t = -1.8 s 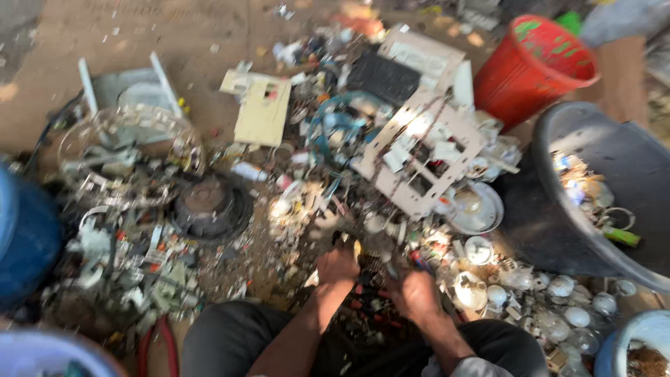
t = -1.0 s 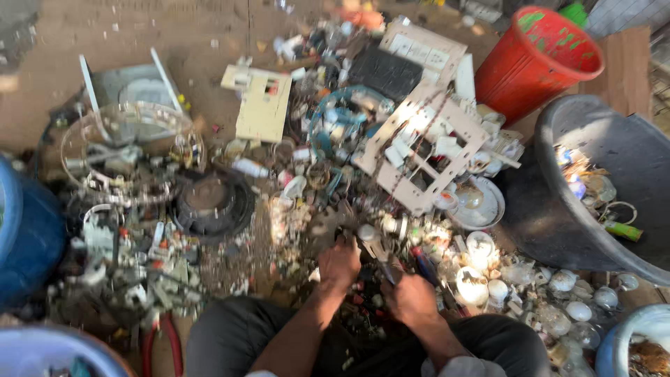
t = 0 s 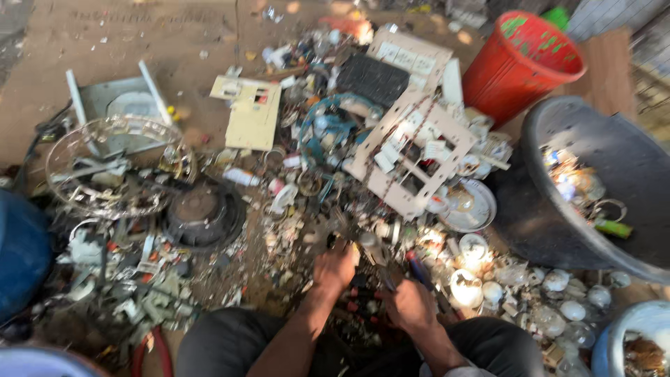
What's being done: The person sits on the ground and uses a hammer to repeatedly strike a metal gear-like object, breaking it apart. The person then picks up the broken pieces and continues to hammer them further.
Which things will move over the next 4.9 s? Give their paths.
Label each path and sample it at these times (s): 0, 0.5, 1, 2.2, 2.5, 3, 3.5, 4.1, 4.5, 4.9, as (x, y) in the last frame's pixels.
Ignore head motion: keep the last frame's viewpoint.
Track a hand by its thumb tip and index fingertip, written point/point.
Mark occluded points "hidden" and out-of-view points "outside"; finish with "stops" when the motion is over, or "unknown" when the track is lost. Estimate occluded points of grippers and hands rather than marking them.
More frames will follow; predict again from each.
right hand: (378, 294)/(382, 277) (378, 290)/(375, 272) (391, 284)/(399, 258) (379, 285)/(388, 271) (383, 281)/(392, 250) (386, 287)/(400, 261) (378, 293)/(386, 266) (390, 288)/(394, 277) (385, 293)/(390, 271) (384, 290)/(401, 264)

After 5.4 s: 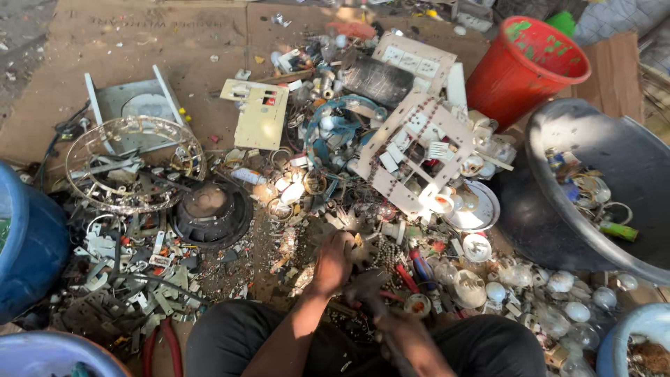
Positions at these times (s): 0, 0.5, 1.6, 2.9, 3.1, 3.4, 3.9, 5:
metal hammer: (379, 310) outside stops
small yellowish electrical component with wires: (351, 246) (361, 278) (326, 264) (363, 282) (353, 272) (328, 269) (362, 290) (403, 309)
left hand: (349, 240)/(351, 237) (352, 271)/(353, 269) (330, 263)/(332, 257) (369, 274)/(356, 279) (353, 264)/(345, 268) (314, 245)/(313, 250) (356, 266)/(348, 251) (319, 248)/(318, 253)
right hand: (380, 320)/(375, 319) (373, 283)/(367, 270) (370, 285)/(392, 287) (365, 314)/(363, 329) (365, 319)/(360, 328) (379, 369)/(380, 357) outside (410, 303)/(412, 315)

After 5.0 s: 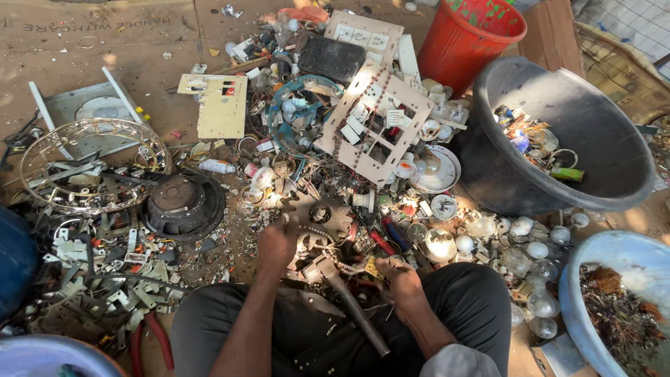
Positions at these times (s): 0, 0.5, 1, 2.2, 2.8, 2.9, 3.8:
small yellowish electrical component with wires: (374, 267) (367, 266) (369, 262) (353, 284) (355, 273) (355, 271) (363, 274)
left hand: (293, 222)/(293, 229) (352, 270)/(350, 273) (322, 228)/(328, 235) (354, 247)/(352, 244) (353, 239)/(346, 245) (350, 239)/(342, 245) (360, 259)/(360, 262)
right hand: (379, 261)/(382, 271) (375, 259)/(371, 268) (378, 258)/(378, 270) (352, 272)/(345, 278) (354, 267)/(350, 277) (354, 266)/(352, 279) (368, 264)/(360, 267)

